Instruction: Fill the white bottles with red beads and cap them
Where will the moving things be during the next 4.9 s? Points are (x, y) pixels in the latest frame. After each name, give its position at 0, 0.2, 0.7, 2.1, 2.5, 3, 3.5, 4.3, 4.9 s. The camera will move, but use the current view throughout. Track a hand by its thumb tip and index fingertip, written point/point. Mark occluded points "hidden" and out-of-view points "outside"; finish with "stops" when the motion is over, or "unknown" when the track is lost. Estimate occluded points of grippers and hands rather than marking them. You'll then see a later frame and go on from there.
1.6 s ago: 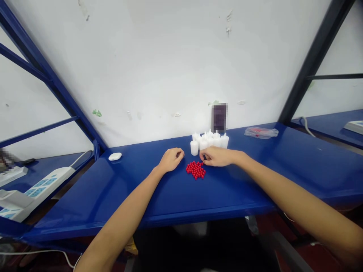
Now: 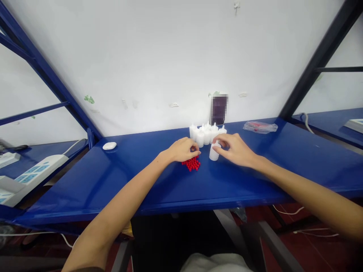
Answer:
stack of white nozzle lids: (214, 152) (215, 156) (219, 156) hidden (205, 151) (208, 149) (206, 144) (204, 153) (206, 153)
white nozzle lid with red tip: hidden hidden hidden hidden (194, 143) (167, 145) stops
left hand: (200, 154)/(198, 155) (204, 155)/(197, 153) (200, 158)/(197, 158) (201, 153)/(205, 151) (191, 139)/(190, 139) (168, 139)/(166, 138) (183, 160)/(184, 159) (203, 155)/(204, 152) (162, 135)/(162, 134)
right hand: (214, 147)/(214, 147) (215, 151)/(216, 148) (212, 154)/(211, 154) (195, 148)/(205, 158) (197, 141)/(202, 154) (205, 143)/(205, 154) (201, 145)/(200, 147) (199, 149)/(203, 159) (197, 150)/(198, 157)

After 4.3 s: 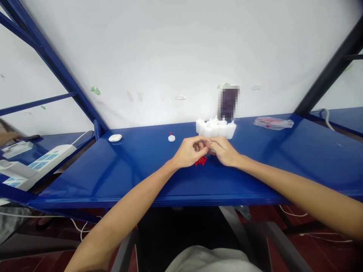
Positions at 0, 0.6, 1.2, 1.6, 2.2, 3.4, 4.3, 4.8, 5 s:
stack of white nozzle lids: (211, 147) (213, 147) (214, 147) (214, 146) (214, 145) (212, 137) (210, 144) hidden hidden
left hand: (210, 149)/(211, 146) (167, 127)/(167, 126) (185, 155)/(183, 155) (191, 160)/(188, 157) (206, 140)/(205, 139) (216, 146)/(215, 143) (170, 129)/(171, 125) (212, 143)/(214, 139) (210, 143)/(210, 139)
right hand: (206, 142)/(210, 153) (204, 143)/(204, 151) (210, 141)/(209, 148) (212, 138)/(214, 149) (209, 135)/(208, 145) (207, 141)/(206, 139) (208, 147)/(204, 151) (207, 144)/(204, 147) (207, 146)/(202, 145)

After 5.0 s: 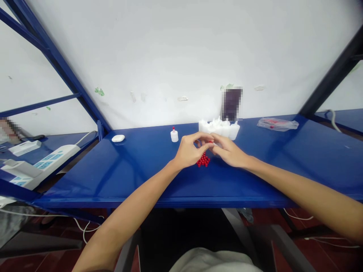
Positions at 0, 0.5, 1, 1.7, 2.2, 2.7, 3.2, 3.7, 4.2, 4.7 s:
white nozzle lid with red tip: hidden hidden (169, 122) (174, 130) stops
white nozzle lid with red tip: hidden hidden hidden (216, 136) (211, 142) (211, 142) (209, 140) (170, 120) (174, 126) (174, 126)
left hand: (214, 144)/(214, 140) (214, 149)/(217, 142) (169, 117)/(168, 116) (173, 125)/(172, 118) (190, 158)/(193, 157) (206, 142)/(207, 140) (209, 146)/(211, 144) (170, 115)/(171, 115) (175, 124)/(174, 122) (191, 142)/(193, 144)
right hand: (210, 147)/(205, 146) (209, 144)/(208, 147) (209, 143)/(209, 150) (213, 139)/(209, 133) (209, 143)/(203, 143) (208, 146)/(201, 140) (206, 142)/(201, 143) (216, 134)/(213, 124) (211, 134)/(212, 134) (210, 134)/(210, 135)

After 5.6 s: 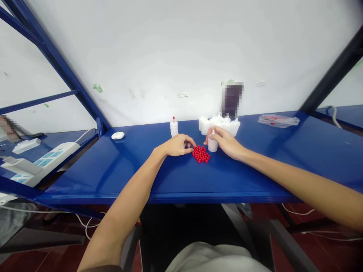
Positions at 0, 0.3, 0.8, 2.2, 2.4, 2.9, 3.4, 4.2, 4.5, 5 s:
white nozzle lid with red tip: hidden hidden hidden hidden hidden (201, 133) (182, 135) stops
left hand: (193, 151)/(196, 148) (195, 151)/(197, 148) (196, 151)/(197, 150) (211, 141)/(213, 140) (209, 139)/(213, 139) (199, 132)/(198, 131) (179, 134)/(181, 133) (211, 142)/(213, 142) (213, 144)/(213, 144) (178, 125)/(178, 124)
right hand: (208, 135)/(208, 136) (205, 133)/(213, 140) (212, 134)/(208, 143) (208, 137)/(213, 148) (207, 137)/(212, 148) (209, 132)/(206, 137) (208, 143)/(205, 143) (207, 138)/(207, 141) stops

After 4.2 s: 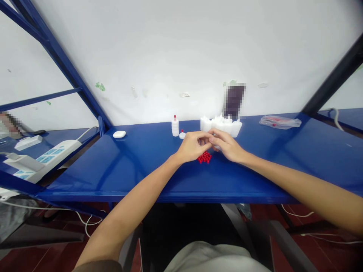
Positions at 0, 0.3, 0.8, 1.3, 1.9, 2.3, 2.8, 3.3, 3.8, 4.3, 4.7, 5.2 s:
white nozzle lid with red tip: hidden hidden (182, 125) (183, 133) stops
white nozzle lid with red tip: hidden hidden hidden hidden hidden hidden hidden hidden hidden (188, 121) (183, 127) (183, 128)
left hand: (213, 142)/(215, 142) (215, 144)/(214, 144) (180, 124)/(180, 124) (175, 123)/(173, 119) (175, 128)/(173, 122) (191, 134)/(192, 137) (197, 148)/(205, 148) (200, 141)/(204, 141) (211, 141)/(214, 140) (186, 122)/(186, 121) (180, 126)/(182, 124) (203, 130)/(201, 125)
right hand: (209, 138)/(208, 141) (209, 138)/(207, 140) (211, 138)/(207, 140) (214, 143)/(211, 146) (215, 137)/(214, 135) (212, 140)/(211, 142) (216, 138)/(216, 146) (207, 142)/(207, 144) (208, 138)/(213, 149) (211, 134)/(215, 145) (212, 137)/(220, 147) (215, 135)/(216, 147)

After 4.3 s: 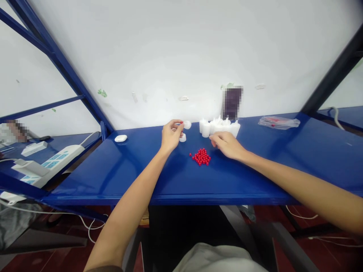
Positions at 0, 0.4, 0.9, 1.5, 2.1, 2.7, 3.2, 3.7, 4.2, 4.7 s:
white nozzle lid with red tip: (187, 125) (183, 130) (182, 131) stops
white nozzle lid with red tip: hidden hidden hidden hidden (179, 121) (181, 130) stops
white nozzle lid with red tip: hidden hidden hidden hidden hidden (210, 143) (208, 138) (209, 137) (208, 138) (189, 122)
left hand: (185, 125)/(185, 124) (179, 129)/(181, 127) (201, 132)/(199, 128) (214, 142)/(217, 136) (178, 119)/(179, 118) (192, 143)/(193, 143) (199, 141)/(200, 140) (207, 139)/(205, 137) (206, 142)/(209, 141) (188, 120)/(188, 119)
right hand: (210, 136)/(214, 147) (210, 139)/(219, 149) (213, 137)/(215, 149) (212, 140)/(211, 148) (209, 139)/(209, 145) (208, 146)/(204, 144) (209, 136)/(206, 137) (205, 140)/(203, 136) (205, 143)/(203, 135) (208, 136)/(209, 126)

